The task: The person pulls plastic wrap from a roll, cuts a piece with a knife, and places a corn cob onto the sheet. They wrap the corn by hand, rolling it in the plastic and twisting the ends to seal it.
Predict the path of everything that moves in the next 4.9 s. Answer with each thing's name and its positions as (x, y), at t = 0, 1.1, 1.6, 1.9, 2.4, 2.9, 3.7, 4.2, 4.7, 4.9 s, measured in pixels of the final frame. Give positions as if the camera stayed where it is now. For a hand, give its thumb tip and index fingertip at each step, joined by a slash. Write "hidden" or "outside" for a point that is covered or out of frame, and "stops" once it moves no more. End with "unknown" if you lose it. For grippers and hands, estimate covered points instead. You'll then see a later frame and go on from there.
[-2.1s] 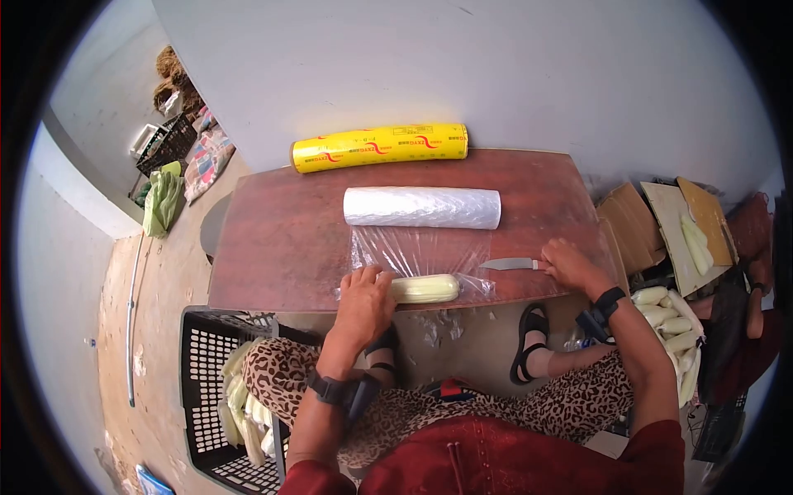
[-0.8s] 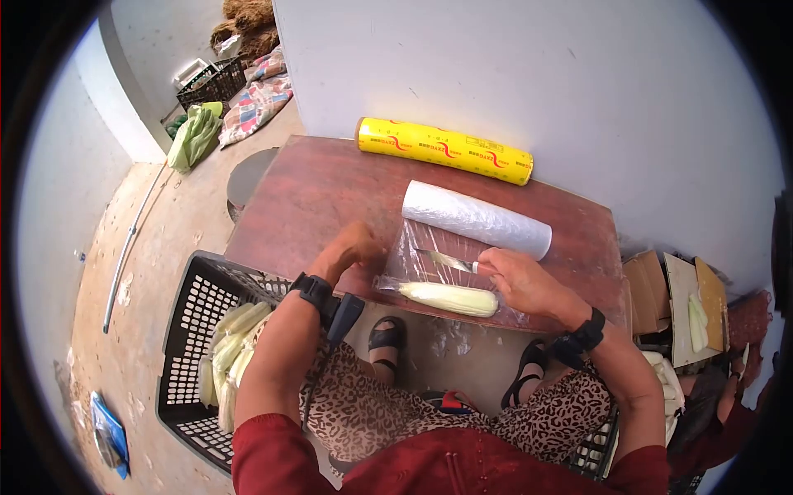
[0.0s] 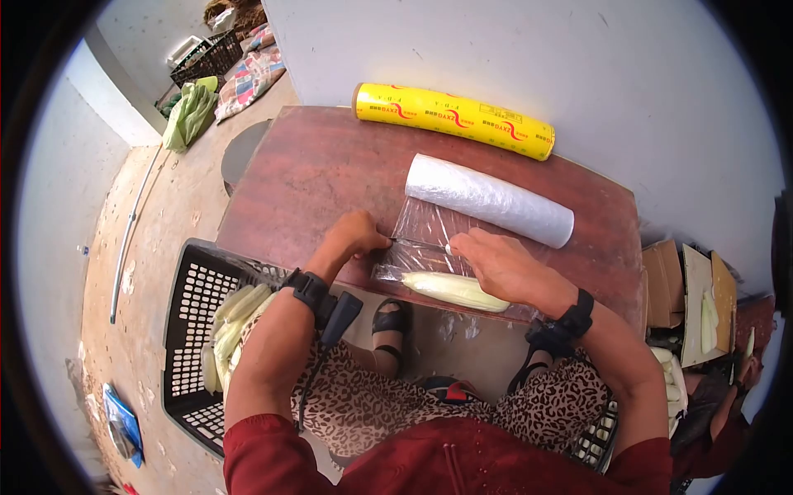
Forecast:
knife with reddish handle: (436, 247) (518, 276) (607, 310) (592, 300) (610, 305) stops
clear plastic wrap sheet: (444, 267) (459, 272) (463, 273) (469, 273) (462, 270) (458, 267) (435, 276) (437, 272) (435, 283) (434, 286)
left hand: (386, 243)/(369, 250) (386, 242)/(369, 245) (373, 234)/(364, 229) (459, 280)/(454, 260) (449, 309)/(467, 278) (448, 303)/(459, 268) (402, 279)/(396, 265) (438, 291)/(449, 253) (449, 321)/(460, 276) (445, 321)/(457, 280)
right hand: (477, 261)/(464, 253) (555, 288)/(539, 279) (628, 320)/(622, 311) (606, 313)/(606, 304) (500, 322)/(499, 286) (494, 310)/(502, 281) (488, 318)/(491, 283) (485, 317)/(489, 283) (477, 328)/(484, 295) (477, 327)/(482, 301)

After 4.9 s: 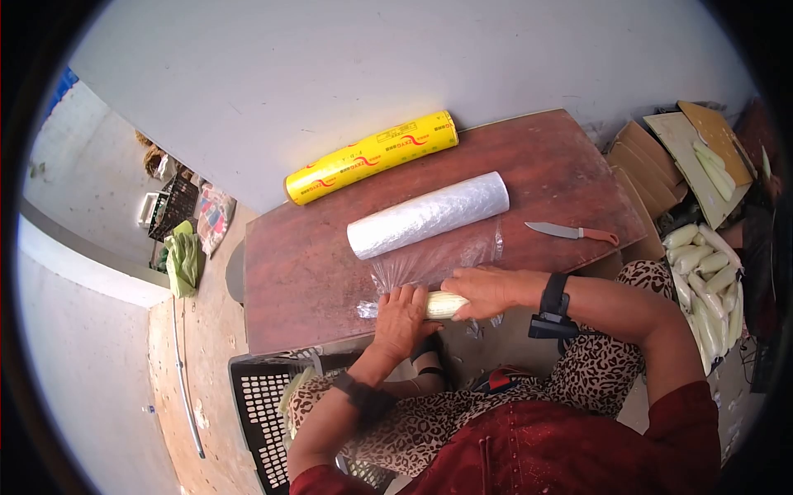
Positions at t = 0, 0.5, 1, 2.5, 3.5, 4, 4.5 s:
pale husked corn cob: (429, 304) (427, 311) (449, 346) (418, 297) (419, 304) (424, 309) (425, 307)
clear plastic wrap sheet: (429, 301) (427, 309) (452, 343) (424, 282) (428, 286) stops
left hand: (436, 327)/(425, 291) (439, 326)/(438, 299) (459, 367)/(449, 332) (455, 305)/(440, 267) (449, 306)/(445, 270) (453, 316)/(453, 280) (449, 306)/(446, 272)
right hand: (459, 320)/(455, 296) (452, 320)/(464, 314) (445, 325)/(460, 337) (511, 177)/(494, 170) (505, 232)/(478, 182) (479, 203)/(486, 212) (487, 220)/(488, 221)

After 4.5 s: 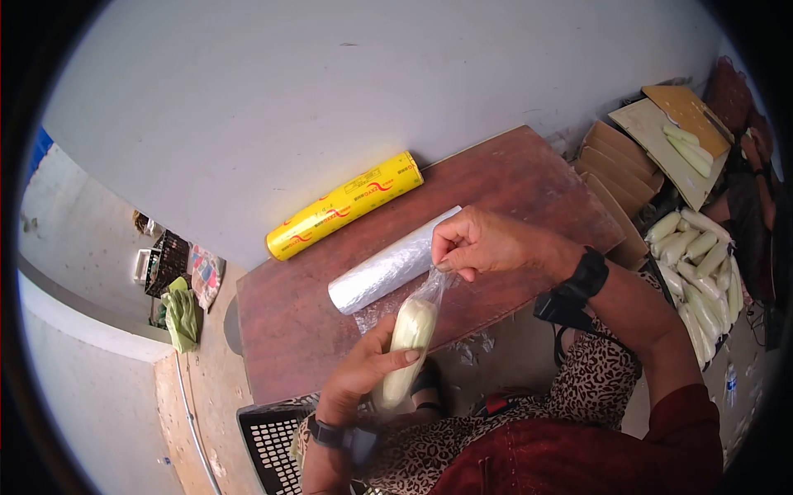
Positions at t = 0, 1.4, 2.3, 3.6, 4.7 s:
pale husked corn cob: (406, 349) (411, 324) (414, 343) (416, 339) (374, 324)
clear plastic wrap sheet: (413, 332) (417, 316) (416, 338) (416, 336) (378, 321)
left hand: (419, 352)/(418, 317) (427, 340)/(405, 306) (438, 353)/(429, 322) (425, 328)/(429, 294) (417, 321)/(385, 286)
right hand: (443, 268)/(445, 269) (438, 286)/(440, 282) (444, 284)/(427, 274) (426, 274)/(404, 266) (421, 265)/(437, 298)

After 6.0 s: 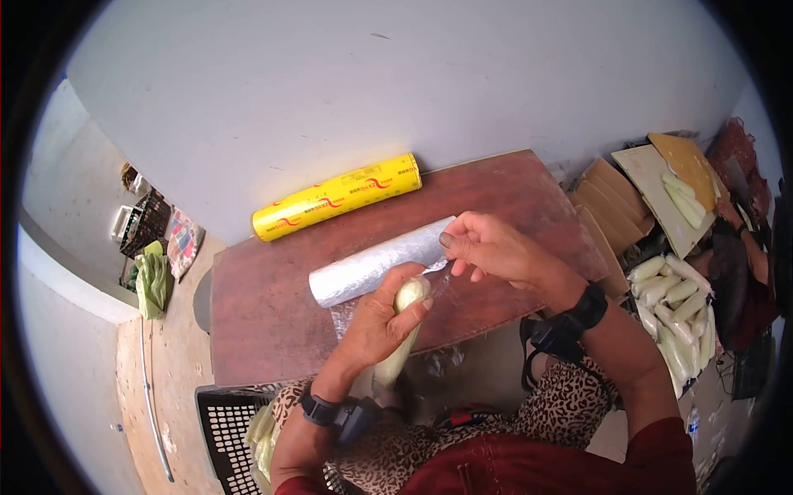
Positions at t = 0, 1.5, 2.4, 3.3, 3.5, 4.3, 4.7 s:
pale husked corn cob: (400, 327) (432, 316) (421, 325) (408, 344) (408, 345) (404, 365) (404, 364)
clear plastic wrap sheet: (403, 321) (432, 316) (421, 325) (408, 342) (409, 343) (406, 362) (406, 360)
left hand: (427, 303)/(422, 273) (456, 312)/(438, 280) (444, 307)/(430, 281) (416, 301)/(435, 292) (416, 303)/(433, 305) (423, 317)/(437, 325) (418, 317)/(432, 324)
right hand: (445, 241)/(448, 246) (458, 262)/(457, 262) (440, 259)/(428, 246) (424, 284)/(417, 276) (429, 272)/(422, 263) (447, 228)/(445, 220) (418, 278)/(425, 288)

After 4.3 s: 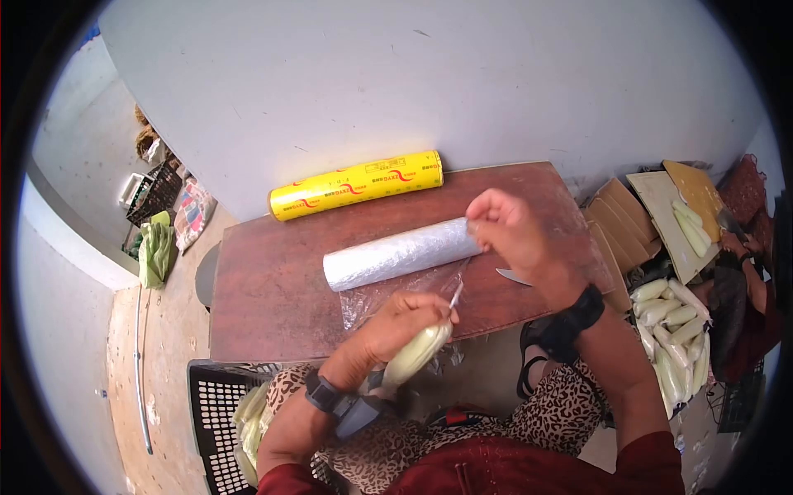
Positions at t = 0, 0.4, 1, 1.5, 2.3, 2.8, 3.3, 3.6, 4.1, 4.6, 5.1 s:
knife with reddish handle: (523, 277) (523, 277) (523, 277) (523, 277) (523, 277) (537, 284) (492, 328) (463, 341) (452, 342) (462, 344) (472, 353)
pale husked corn cob: (415, 353) (415, 351) (421, 351) (427, 390) (442, 389) stops
clear plastic wrap sheet: (418, 349) (418, 348) (421, 350) (427, 387) (442, 387) stops
left hand: (440, 307)/(451, 315) (434, 306)/(446, 314) (440, 301)/(452, 308) (444, 342)/(448, 355) (448, 336)/(451, 341) (449, 335)/(454, 349) stops
right hand: (471, 222)/(470, 215) (440, 266)/(442, 279) (452, 281)/(443, 265) (456, 330)/(442, 320) (455, 324)/(450, 315) (549, 286)/(552, 278) (505, 331)/(510, 319) (484, 346)/(488, 336) (478, 346)/(482, 340) (497, 354)/(494, 347) (509, 359)/(506, 352)

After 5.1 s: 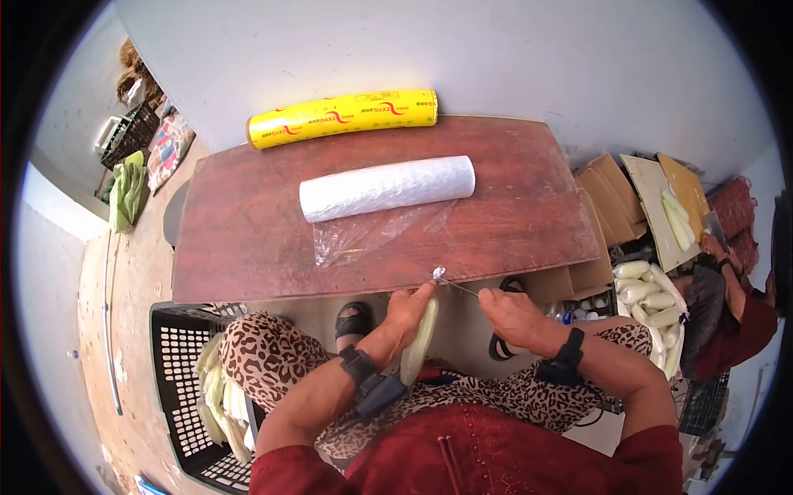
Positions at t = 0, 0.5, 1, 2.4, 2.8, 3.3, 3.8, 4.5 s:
knife with reddish handle: (468, 291) (432, 274) (462, 286) (423, 274) (445, 280) (454, 287) (484, 237) (510, 238)
pale husked corn cob: (419, 340) (420, 338) (422, 339) (420, 340) (420, 341) (418, 342) (427, 356) (430, 339)
clear plastic wrap sheet: (420, 338) (420, 337) (422, 338) (420, 339) (420, 339) (418, 341) (427, 356) (430, 338)
left hand: (431, 281)/(433, 296) (432, 282)/(436, 292) (437, 285)/(440, 293) (429, 282)/(435, 295) (430, 283)/(433, 294) (428, 283)/(432, 292) (454, 305)/(452, 320) (436, 277)/(452, 306)
right hand: (493, 311)/(491, 304) (455, 294)/(458, 289) (489, 303)/(487, 296) (456, 295)/(455, 288) (475, 304)/(472, 294) (484, 307)/(481, 299) (504, 251)/(500, 241) (447, 291)/(463, 298)

